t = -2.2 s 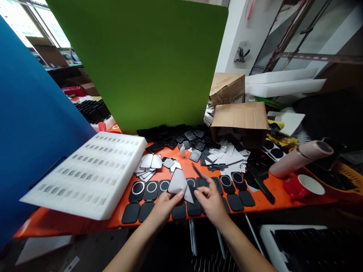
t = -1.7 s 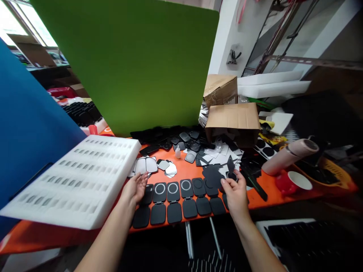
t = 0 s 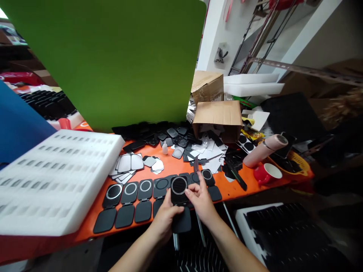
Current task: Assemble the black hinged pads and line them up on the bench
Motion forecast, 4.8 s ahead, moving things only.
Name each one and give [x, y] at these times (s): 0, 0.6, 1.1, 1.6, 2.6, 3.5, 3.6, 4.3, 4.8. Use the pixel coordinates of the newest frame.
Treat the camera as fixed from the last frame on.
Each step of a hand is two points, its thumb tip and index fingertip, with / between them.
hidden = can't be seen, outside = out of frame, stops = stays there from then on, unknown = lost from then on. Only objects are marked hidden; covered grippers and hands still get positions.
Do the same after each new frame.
black hinged pad: [180, 204] [161, 212] [157, 216] [155, 219] [161, 221] [164, 221] stops
black adhesive cover: [196, 165] [237, 194] [231, 191] [229, 189] [174, 202] [167, 201] stops
left hand: [186, 208]/[181, 186] [165, 216]/[160, 192] [160, 220]/[158, 193] [159, 221]/[156, 192] [165, 227]/[158, 190] [169, 228]/[155, 193] stops
right hand: [189, 190]/[198, 171] [233, 216]/[237, 202] [231, 212]/[232, 197] [229, 211]/[230, 196] [183, 201]/[185, 196] [174, 198]/[175, 195] stops

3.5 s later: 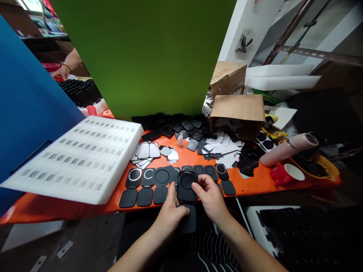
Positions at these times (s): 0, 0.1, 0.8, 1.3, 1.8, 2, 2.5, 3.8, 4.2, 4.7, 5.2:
black hinged pad: [187, 203] [187, 203] [188, 203] [188, 203] [187, 204] [186, 205] [194, 208] hidden hidden hidden hidden
black adhesive cover: [163, 176] [163, 176] [163, 176] [163, 176] [163, 176] [163, 176] [187, 185] [224, 169] stops
left hand: [191, 210]/[174, 179] [191, 210]/[174, 179] [192, 210]/[175, 180] [192, 212]/[176, 180] [191, 213]/[175, 181] [190, 214]/[174, 182] [192, 232]/[192, 193] [231, 204]/[228, 197] [230, 204]/[227, 197] unknown
right hand: [195, 184]/[195, 182] [195, 183]/[195, 181] [195, 184]/[196, 181] [195, 185]/[195, 182] [194, 187]/[194, 186] [189, 186]/[193, 174] [194, 180]/[192, 177] [230, 169]/[230, 171] stops

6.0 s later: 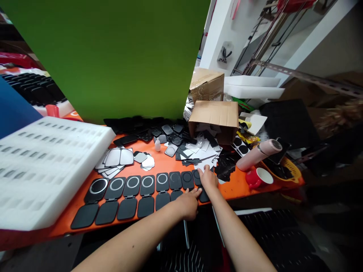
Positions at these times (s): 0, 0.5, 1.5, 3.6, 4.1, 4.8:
black hinged pad: hidden [196, 210] hidden [200, 196] stops
black adhesive cover: hidden hidden hidden hidden [217, 159] [143, 209]
left hand: [198, 215]/[200, 207] [197, 208]/[201, 204] [88, 222]/[94, 211] unknown
right hand: [199, 169]/[204, 169] [208, 175]/[206, 175] unknown

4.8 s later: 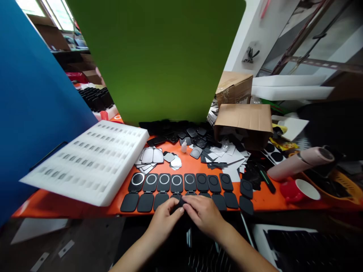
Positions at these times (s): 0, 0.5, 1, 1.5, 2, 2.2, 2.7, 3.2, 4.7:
black hinged pad: [133, 192] [133, 192] [133, 192] [133, 192] [133, 192] [133, 192] [131, 195] [173, 201] [177, 201]
black adhesive cover: [180, 202] [207, 184] [223, 183] [225, 181] [177, 204] [174, 192] [185, 182] [175, 184] [178, 185]
black adhesive cover: hidden hidden [156, 163] [185, 163] [184, 166] stops
white backing paper: hidden [182, 190] [151, 152] hidden hidden hidden hidden hidden hidden
left hand: [184, 209]/[183, 212] [172, 194]/[173, 195] [154, 163]/[152, 156] [190, 167]/[188, 160] [167, 199]/[177, 205] [149, 199]/[152, 191] [135, 193]/[132, 185] [177, 207]/[175, 186] [183, 208]/[179, 186]
right hand: [188, 206]/[182, 200] [218, 185]/[214, 188] [232, 184]/[230, 187] [234, 182]/[231, 182] [185, 198]/[184, 197] [184, 196]/[184, 199] [189, 189]/[191, 192] [182, 190]/[185, 193] [185, 191]/[187, 194]

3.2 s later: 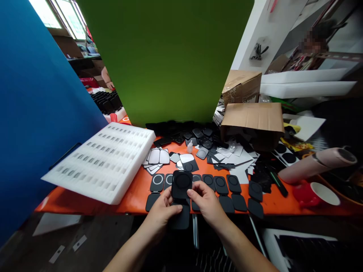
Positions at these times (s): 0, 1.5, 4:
black hinged pad: [181, 201] [185, 202] [196, 208]
right hand: [190, 191]/[193, 194] [193, 192]/[195, 195] [200, 202]/[194, 195]

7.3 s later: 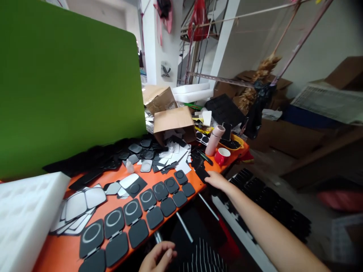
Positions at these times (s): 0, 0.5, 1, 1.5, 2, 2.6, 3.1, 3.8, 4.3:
black hinged pad: [202, 175] [307, 256] [284, 244] hidden hidden hidden hidden hidden hidden
black hinged pad: [185, 183] [185, 183] [185, 183] [185, 183] [187, 183] [302, 262] [296, 254] [279, 257] hidden
right hand: [207, 180]/[206, 179] [306, 258]/[305, 262] [286, 249]/[289, 261] [211, 214]/[207, 211] [181, 179]/[183, 177] [302, 263]/[302, 267] [298, 256]/[295, 256] [276, 270]/outside [166, 196]/[168, 191]

